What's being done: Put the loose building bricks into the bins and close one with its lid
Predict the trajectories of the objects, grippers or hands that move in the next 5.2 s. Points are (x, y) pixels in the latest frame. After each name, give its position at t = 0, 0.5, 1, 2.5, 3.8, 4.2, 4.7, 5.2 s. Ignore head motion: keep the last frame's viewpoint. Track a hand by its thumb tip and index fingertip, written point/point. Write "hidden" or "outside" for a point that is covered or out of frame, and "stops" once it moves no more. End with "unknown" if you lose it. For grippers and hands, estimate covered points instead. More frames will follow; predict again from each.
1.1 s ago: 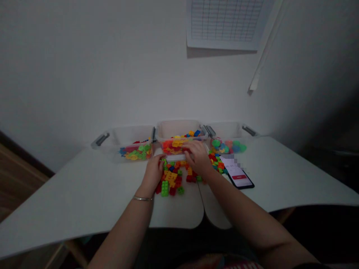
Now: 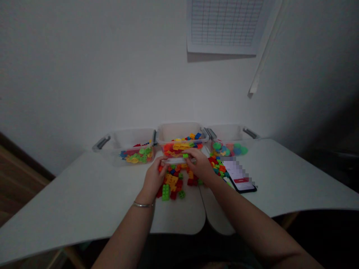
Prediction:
small green brick: (186, 156) (196, 137) hidden hidden hidden hidden hidden hidden
small red brick: (161, 169) (159, 163) (164, 165) (173, 170) hidden hidden hidden hidden
small green brick: hidden hidden hidden hidden (167, 170) (167, 170) (168, 170) (175, 170)
left hand: (167, 164)/(167, 159) (161, 163)/(162, 156) (164, 165)/(168, 160) (169, 166)/(171, 158) (169, 172)/(169, 168) (170, 171)/(170, 167) (171, 171)/(171, 166) (175, 172)/(176, 164)
right hand: (188, 158)/(182, 154) (199, 139)/(192, 136) (192, 140)/(193, 143) (176, 174)/(169, 167) (188, 141)/(190, 145) (191, 143)/(189, 139) (179, 175)/(175, 169) (179, 171)/(176, 168)

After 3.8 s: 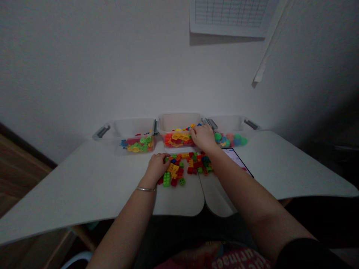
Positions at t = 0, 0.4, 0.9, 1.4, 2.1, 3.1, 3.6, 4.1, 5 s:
small green brick: (167, 158) (167, 158) (168, 158) (176, 157) (178, 156) (195, 134) hidden hidden hidden
left hand: (169, 159)/(170, 156) (171, 159)/(171, 155) (171, 159)/(172, 154) (176, 160)/(176, 152) (176, 159)/(177, 153) (169, 159)/(169, 158) (171, 160)/(171, 158) (172, 159)/(172, 158) (174, 156)/(175, 153)
right hand: (189, 129)/(191, 134) (192, 131)/(190, 127) (179, 162)/(176, 156) (180, 159)/(176, 155) (182, 157)/(181, 157) (191, 133)/(190, 131) (190, 137)/(189, 128) (179, 163)/(176, 156) (180, 159)/(178, 154)

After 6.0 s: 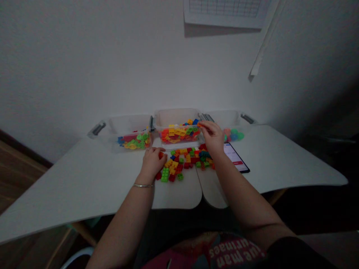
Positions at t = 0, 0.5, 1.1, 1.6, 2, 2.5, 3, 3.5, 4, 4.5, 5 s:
small yellow brick: hidden hidden (166, 155) (167, 154) (168, 153) (176, 152) (178, 154) (197, 122) (191, 124) hidden hidden
small orange brick: hidden hidden hidden hidden hidden hidden hidden (164, 150) (164, 152) (165, 153) (172, 152)
left hand: (165, 155)/(164, 151) (165, 155)/(164, 152) (167, 157)/(167, 153) (168, 156)/(168, 152) (169, 156)/(169, 151) (174, 154)/(173, 150) (175, 155)/(174, 150) (168, 152)/(167, 147) (168, 154)/(167, 148) (168, 155)/(168, 148) (173, 155)/(176, 150)
right hand: (203, 127)/(198, 124) (197, 124)/(192, 122) (189, 130)/(189, 127) (189, 143)/(185, 137) (179, 157)/(174, 154) (178, 157)/(174, 149) (177, 157)/(174, 152) (198, 124)/(196, 121) (191, 126)/(191, 125) (190, 126)/(189, 122) (175, 151)/(176, 137)

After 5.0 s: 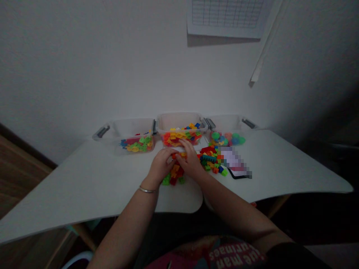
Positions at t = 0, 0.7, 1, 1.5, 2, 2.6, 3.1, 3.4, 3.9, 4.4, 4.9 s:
small orange brick: (174, 155) (176, 155) (178, 153) (195, 132) hidden hidden hidden hidden hidden hidden hidden
small red brick: hidden hidden hidden hidden hidden hidden hidden hidden (182, 157) (183, 155) (199, 127)
right hand: (177, 154)/(178, 141) (175, 157)/(178, 154) (178, 155)/(179, 152) (196, 131)/(191, 130) (192, 131)/(192, 133) (190, 140)/(188, 130) (181, 158)/(180, 156) (182, 159)/(181, 156) (183, 157)/(182, 155) (183, 156)/(181, 154) (199, 126)/(195, 124)

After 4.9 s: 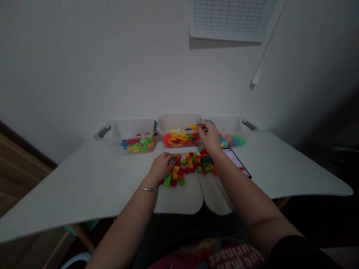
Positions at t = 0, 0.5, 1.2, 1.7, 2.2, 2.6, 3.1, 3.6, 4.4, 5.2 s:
small yellow brick: hidden hidden hidden (161, 161) (164, 161) (163, 159) (170, 129) hidden hidden hidden
left hand: (174, 161)/(176, 158) (174, 161)/(176, 158) (170, 157)/(174, 153) (157, 159)/(159, 158) (165, 166)/(166, 165) (165, 162)/(166, 161) (170, 131)/(173, 128) (179, 128)/(177, 128) (172, 143)/(173, 142) (165, 170)/(164, 170)
right hand: (200, 127)/(196, 125) (197, 131)/(197, 126) (198, 158)/(197, 147) (201, 173)/(197, 163) (201, 175)/(197, 165) (203, 174)/(198, 163) (204, 173)/(199, 163) (204, 173)/(198, 165) stops

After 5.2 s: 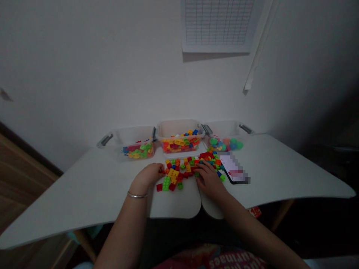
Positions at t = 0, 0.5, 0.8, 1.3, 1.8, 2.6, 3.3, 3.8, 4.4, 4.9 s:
red square brick: (161, 174) (168, 149) (168, 128) (171, 134) hidden hidden hidden hidden hidden hidden
red square brick: (159, 188) (159, 188) (159, 188) (159, 188) (159, 188) (159, 188) (162, 180) (163, 170) (168, 140) hidden
left hand: (163, 175)/(162, 176) (171, 147)/(171, 150) (171, 129)/(170, 125) (171, 135)/(171, 132) (173, 135)/(170, 138) (160, 181)/(162, 178) (160, 185)/(163, 184) (164, 173)/(166, 172) (170, 142)/(173, 137) (175, 139)/(176, 136)

